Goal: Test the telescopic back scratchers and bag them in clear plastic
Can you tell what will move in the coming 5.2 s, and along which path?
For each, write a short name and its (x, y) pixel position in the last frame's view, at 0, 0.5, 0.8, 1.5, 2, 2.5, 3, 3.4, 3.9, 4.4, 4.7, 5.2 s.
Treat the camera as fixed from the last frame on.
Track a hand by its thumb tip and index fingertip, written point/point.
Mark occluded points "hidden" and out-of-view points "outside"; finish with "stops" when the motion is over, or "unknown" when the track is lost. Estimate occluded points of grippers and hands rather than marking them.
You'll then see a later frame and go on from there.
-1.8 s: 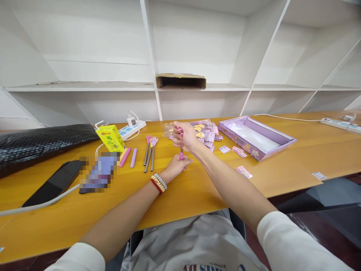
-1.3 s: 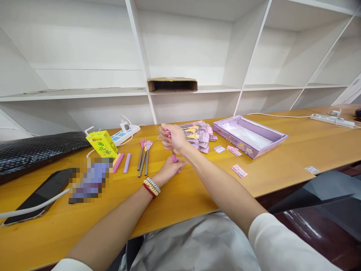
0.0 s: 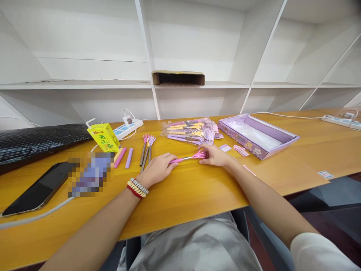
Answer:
left hand: (178, 163)/(178, 161) (178, 163)/(175, 162) (176, 159)/(174, 162) (178, 160)/(175, 165) (178, 163)/(175, 168) (178, 167)/(174, 167) (178, 161)/(175, 162) (179, 162)/(176, 164) (178, 161)/(175, 165) (177, 163)/(176, 163) stops
right hand: (200, 163)/(198, 152) (199, 156)/(198, 155) (198, 159)/(196, 153) (199, 160)/(196, 152) (197, 161)/(199, 158) (197, 160)/(199, 157) (197, 156)/(200, 160) (196, 157)/(198, 159) (197, 159)/(195, 145) (198, 160)/(195, 153) (197, 161)/(194, 154) (220, 141)/(218, 139)

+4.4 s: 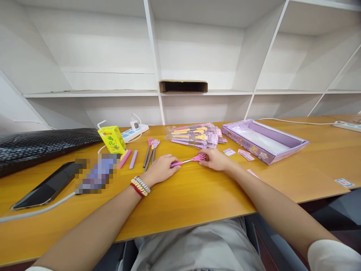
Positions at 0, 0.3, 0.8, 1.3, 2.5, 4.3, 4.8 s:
pink telescopic back scratcher: (187, 161) (187, 162) (186, 163) (186, 163) (184, 149) (179, 149) (180, 149)
clear plastic bag: hidden hidden hidden hidden hidden (196, 117) (206, 129)
left hand: (180, 165)/(179, 165) (180, 166)/(180, 165) (180, 166)/(180, 165) (180, 167)/(180, 165) (177, 157)/(176, 154) stops
right hand: (201, 163)/(198, 156) (201, 165)/(198, 157) (224, 144)/(221, 143) (223, 155)/(231, 150) (211, 149)/(210, 149) (201, 140)/(206, 140) (202, 144)/(206, 141)

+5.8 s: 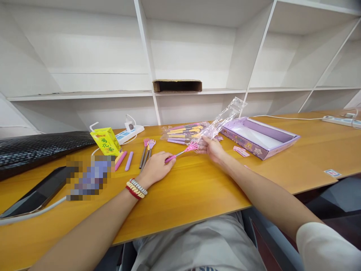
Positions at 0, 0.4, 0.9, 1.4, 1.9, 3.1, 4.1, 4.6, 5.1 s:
pink telescopic back scratcher: (180, 154) (180, 153) (181, 153) (181, 154) (186, 154) (193, 147) (192, 145) (190, 147) (183, 149)
clear plastic bag: (220, 123) (217, 129) (206, 139) (199, 144) (203, 139) (204, 133) (195, 139) (191, 143) (181, 149)
left hand: (175, 159)/(174, 160) (175, 159)/(174, 160) (177, 159)/(177, 160) (179, 161)/(180, 162) (180, 169)/(182, 162) (181, 166)/(177, 163) (184, 171)/(177, 161) (185, 174)/(184, 155) (185, 175)/(184, 150)
right hand: (202, 136)/(202, 139) (204, 137)/(200, 140) (197, 140)/(194, 144) (195, 142)/(192, 147) (198, 139)/(197, 142) (192, 146)/(193, 150) (187, 157)/(187, 161) (187, 160)/(187, 163) (185, 168)/(187, 172)

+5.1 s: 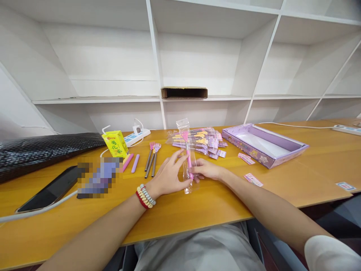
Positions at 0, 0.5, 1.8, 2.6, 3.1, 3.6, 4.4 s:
pink telescopic back scratcher: (188, 154) (184, 159) (181, 162) (182, 162) (182, 163) (182, 163) (189, 158)
clear plastic bag: (187, 154) (184, 159) (178, 160) (180, 160) (179, 160) (179, 160) (188, 157)
left hand: (190, 180)/(190, 155) (191, 176)/(193, 168) (179, 172)/(189, 172) (183, 177)/(192, 171) (180, 181)/(198, 177) (181, 181)/(196, 178) (188, 176)/(188, 178)
right hand: (190, 172)/(192, 177) (188, 173)/(192, 180) (203, 176)/(189, 171) (194, 171)/(196, 172) (196, 169)/(197, 169) (193, 171)/(198, 168) (194, 168)/(199, 171)

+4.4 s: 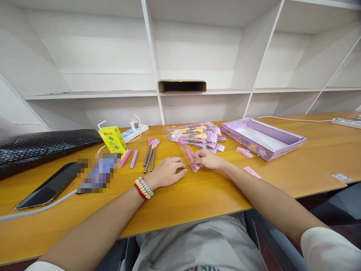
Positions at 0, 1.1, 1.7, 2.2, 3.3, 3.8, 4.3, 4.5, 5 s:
pink telescopic back scratcher: (187, 153) (181, 145) (187, 145) (194, 141) (183, 152) (182, 157) (181, 156) stops
clear plastic bag: (186, 151) (178, 137) (186, 136) (197, 133) (189, 151) (189, 157) (187, 154) stops
pink label card: (245, 153) (245, 153) (245, 153) (245, 153) (245, 153) (245, 153) (241, 151) (239, 151) (206, 145)
left hand: (186, 170)/(186, 172) (187, 165)/(185, 167) (186, 165)/(183, 166) (190, 160)/(190, 158) (173, 150)/(163, 159) (175, 153)/(163, 157) stops
right hand: (193, 163)/(198, 165) (188, 168)/(194, 170) (190, 170)/(191, 168) (187, 166)/(187, 168) (231, 140)/(231, 142) (243, 153)/(247, 151) unknown

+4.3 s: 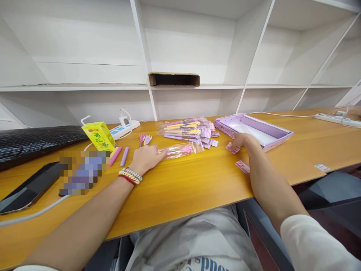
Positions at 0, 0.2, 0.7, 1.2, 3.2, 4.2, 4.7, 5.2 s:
pink label card: (234, 146) (232, 146) (199, 140) (199, 137) (207, 134) (205, 135) stops

